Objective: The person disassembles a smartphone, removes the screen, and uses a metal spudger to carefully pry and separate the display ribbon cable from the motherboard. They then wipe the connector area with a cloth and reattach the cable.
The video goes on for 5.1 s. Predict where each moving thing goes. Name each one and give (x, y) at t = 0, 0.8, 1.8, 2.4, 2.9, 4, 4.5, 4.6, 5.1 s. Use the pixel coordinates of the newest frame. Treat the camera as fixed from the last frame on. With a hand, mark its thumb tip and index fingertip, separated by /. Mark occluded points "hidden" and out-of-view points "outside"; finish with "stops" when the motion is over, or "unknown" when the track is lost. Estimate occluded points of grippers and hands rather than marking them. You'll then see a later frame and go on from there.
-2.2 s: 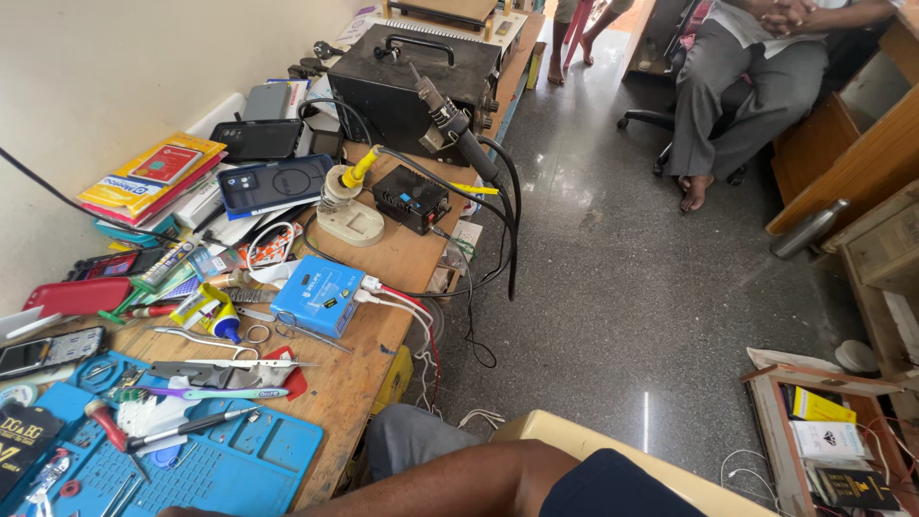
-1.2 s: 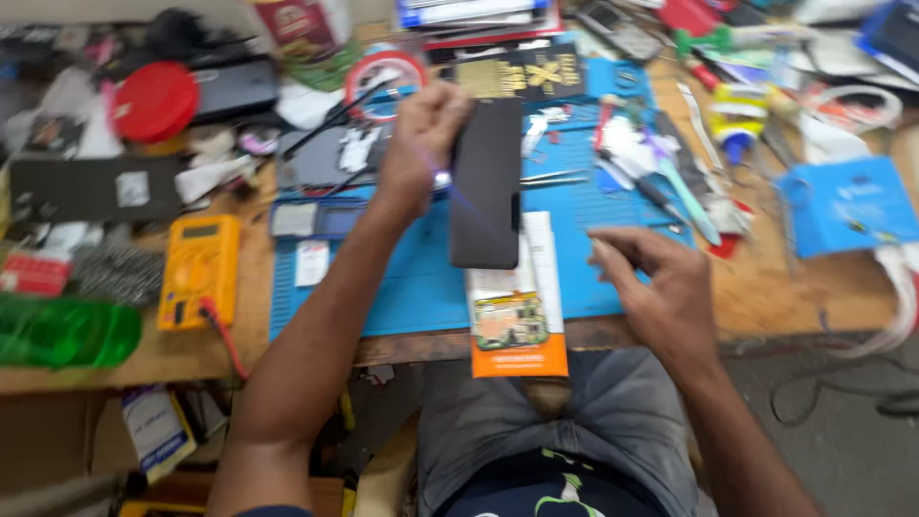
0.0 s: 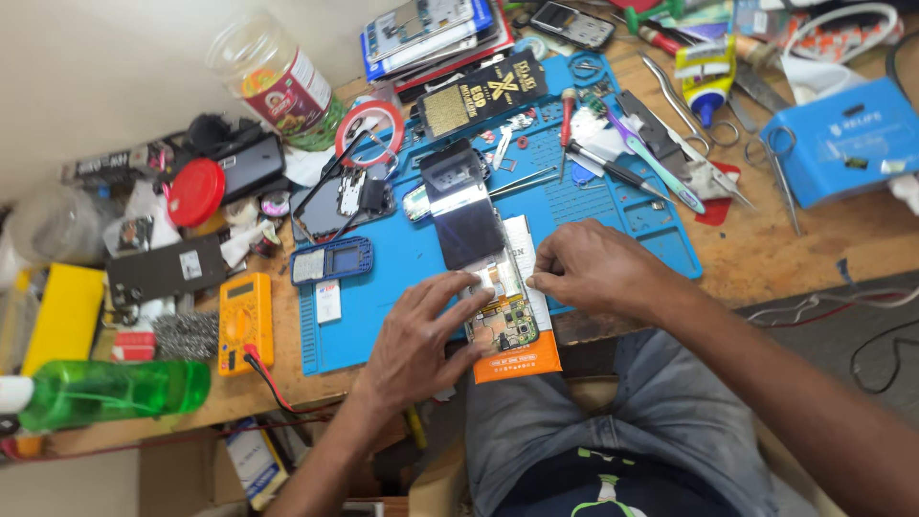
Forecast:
opened smartphone body with battery and motherboard: (495, 299) (489, 295) (498, 297) (498, 297) (507, 295) (506, 297) (507, 302) (508, 302) (518, 293)
left hand: (493, 348)/(488, 291) (509, 356)/(504, 298) (445, 298)/(435, 258) (463, 298)/(440, 258) (532, 359)/(523, 293) (521, 358)/(522, 308) (526, 368)/(525, 314) (526, 367)/(527, 313) (534, 353)/(523, 289)
right hand: (536, 283)/(547, 278) (533, 270)/(548, 284) (544, 250)/(544, 241) (498, 225)/(479, 192) (566, 269)/(579, 267) (541, 272)/(561, 278) (546, 278)/(556, 286) (541, 281)/(552, 287) (559, 243)/(566, 247)

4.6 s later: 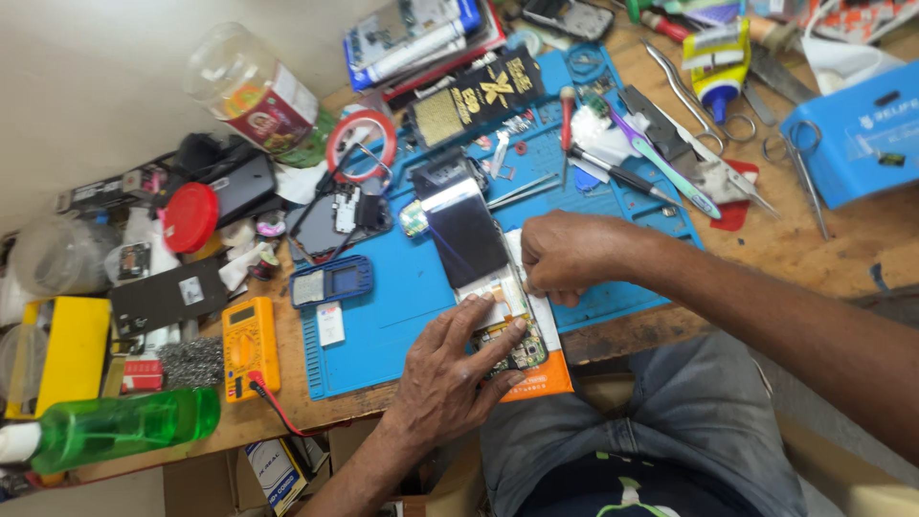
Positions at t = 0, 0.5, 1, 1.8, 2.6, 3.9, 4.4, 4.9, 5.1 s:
smartphone display panel with ribbon cable: (458, 220) (458, 220) (458, 220) (489, 204) (465, 182) (472, 190) (462, 190) stops
left hand: (522, 381)/(521, 327) (528, 370)/(514, 304) outside outside (390, 146)/(477, 119) (407, 146)/(473, 119) (395, 153)/(483, 134) (388, 158)/(474, 127) (389, 159)/(478, 129)
right hand: (536, 290)/(548, 295) (552, 252)/(560, 254) (503, 214)/(488, 192) (513, 205)/(515, 153) (507, 184)/(513, 151) (514, 259)/(476, 202) (527, 307)/(503, 249) (590, 299)/(580, 282) (577, 309)/(561, 291)

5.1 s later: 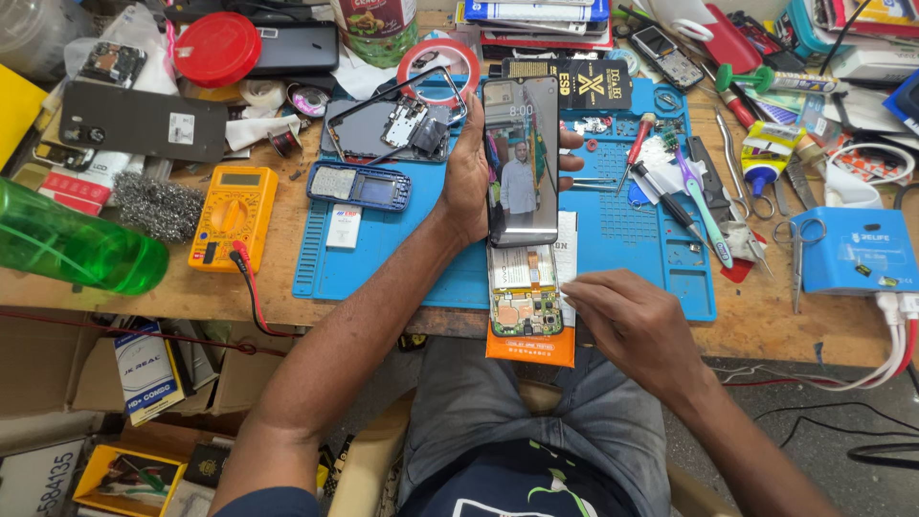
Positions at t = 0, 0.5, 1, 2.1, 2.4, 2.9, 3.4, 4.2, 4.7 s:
smartphone display panel with ribbon cable: (521, 161) (523, 159) (527, 157) (527, 158) (526, 158) (526, 159) (527, 163) (526, 157) (544, 166)
left hand: (470, 101)/(560, 115) (469, 98)/(560, 108) (472, 99)/(561, 102) (472, 98)/(564, 110) (470, 97)/(565, 113) (470, 101)/(563, 115) (470, 102)/(564, 118) (469, 101)/(559, 108) (446, 159)/(567, 105)
right hand: (574, 306)/(567, 286) (538, 290)/(532, 282) (539, 293)/(530, 290) (556, 288)/(559, 284) (546, 285)/(556, 286) (553, 283)/(562, 286) (540, 282)/(560, 287) (560, 285)/(558, 277) (588, 268)/(582, 228)

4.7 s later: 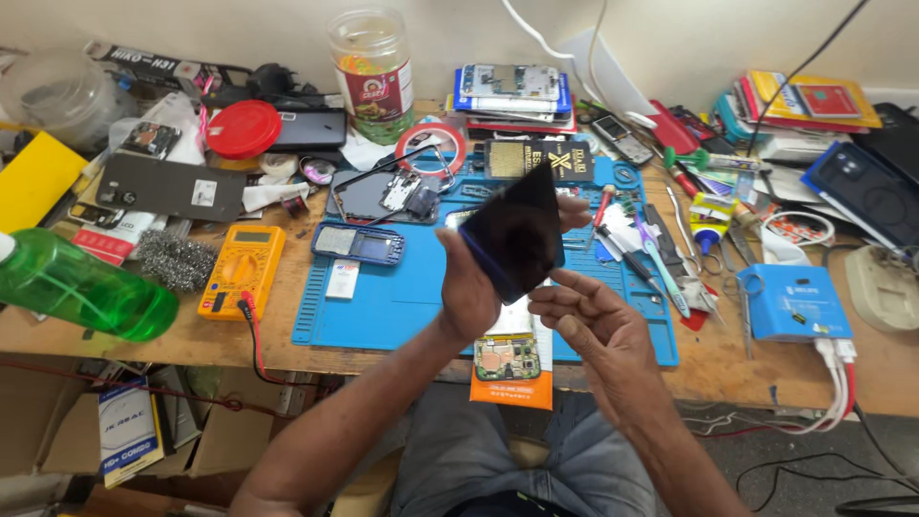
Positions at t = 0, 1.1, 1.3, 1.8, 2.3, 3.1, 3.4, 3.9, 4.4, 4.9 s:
smartphone display panel with ribbon cable: (517, 233) (582, 414) (576, 405) (627, 335) (616, 330) (605, 330) (606, 331) (590, 339) (579, 297) (587, 295)
opened smartphone body with battery and motherboard: (505, 333) (505, 333) (505, 333) (502, 308) (509, 321) (312, 193) (314, 196) (311, 207) stops
flat orange and white box: (511, 383) (511, 383) (511, 383) (511, 383) (537, 381) (315, 220) (309, 240) (301, 256) stops
left hand: (435, 226)/(535, 184) (604, 256)/(621, 213) (598, 261)/(623, 220) (569, 413)/(553, 330) (498, 401)/(533, 367) (294, 223)/(324, 197) (288, 258)/(310, 196) (529, 300)/(525, 274) (571, 249)/(574, 230) (583, 248)/(595, 218)
right hand: (562, 321)/(556, 285) (592, 358)/(658, 275) (594, 351)/(648, 272) (651, 317)/(720, 248) (635, 316)/(686, 250) (628, 310)/(670, 243) (628, 308)/(663, 245) (610, 321)/(648, 256) (635, 242)/(646, 207) (658, 218)/(635, 205)

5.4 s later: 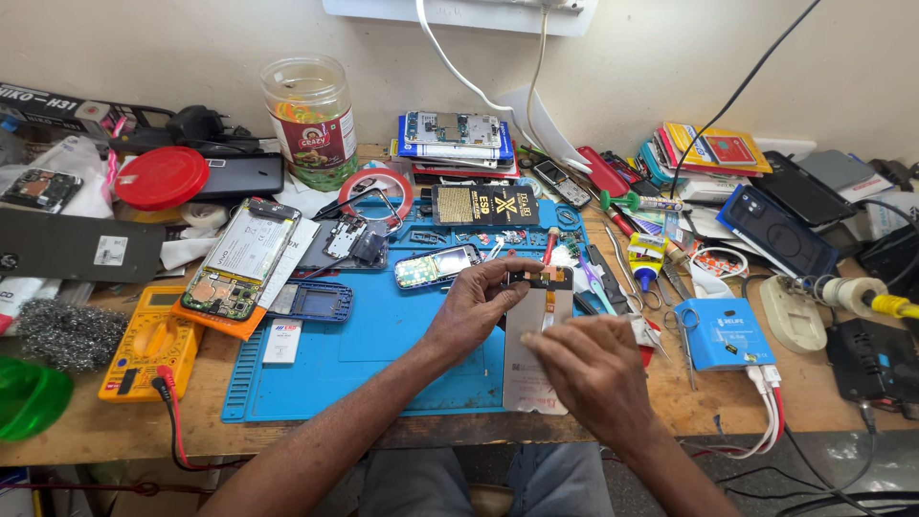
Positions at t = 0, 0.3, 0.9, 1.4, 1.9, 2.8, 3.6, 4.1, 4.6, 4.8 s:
smartphone display panel with ribbon cable: (534, 339) (542, 337) (529, 361) (509, 377) (493, 356) (442, 371) (451, 378) (445, 374) (441, 368) (434, 365)
left hand: (529, 289)/(544, 268) (531, 287)/(547, 268) (541, 298)/(543, 288) (549, 312)/(549, 300) (467, 412)/(465, 335) (475, 353)/(467, 343) (470, 396)/(491, 335) (477, 390)/(509, 333) (469, 372)/(497, 354) (466, 366)/(492, 343)
right hand: (532, 350)/(528, 334) (618, 296)/(608, 290) (547, 325)/(547, 308) (547, 352)/(553, 307) (519, 372)/(546, 316) (578, 361)/(581, 346) (580, 374)/(584, 357) (612, 368)/(615, 354) (618, 328)/(617, 307) (561, 304)/(555, 285)

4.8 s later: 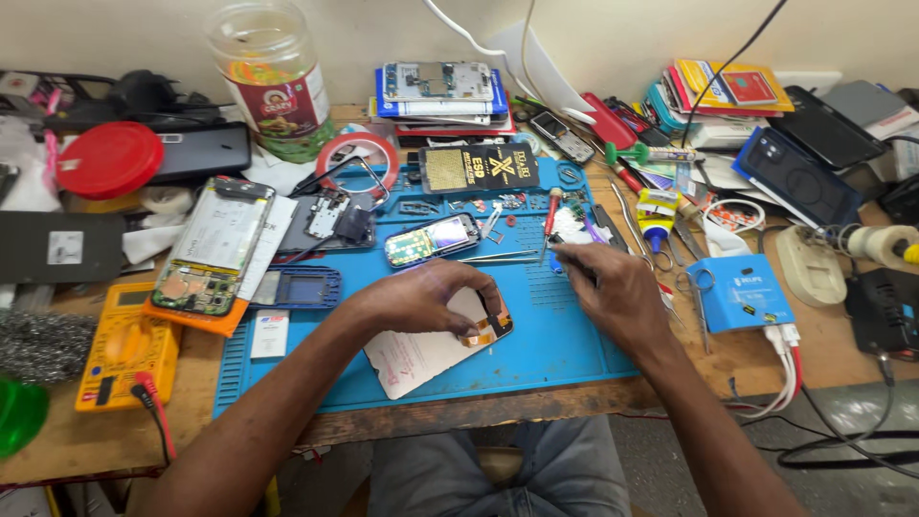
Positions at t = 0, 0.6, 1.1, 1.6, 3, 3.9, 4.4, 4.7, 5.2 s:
smartphone display panel with ribbon cable: (435, 342) (456, 340) stops
small metal spudger: hidden (485, 215) (519, 199) (544, 317) (531, 313) stops
left hand: (470, 340)/(495, 315) (485, 330)/(510, 307) stops
right hand: (566, 268)/(559, 248) (508, 225)/(487, 213) (540, 218)/(525, 200) (556, 331)/(556, 312) (540, 334)/(540, 315) stops

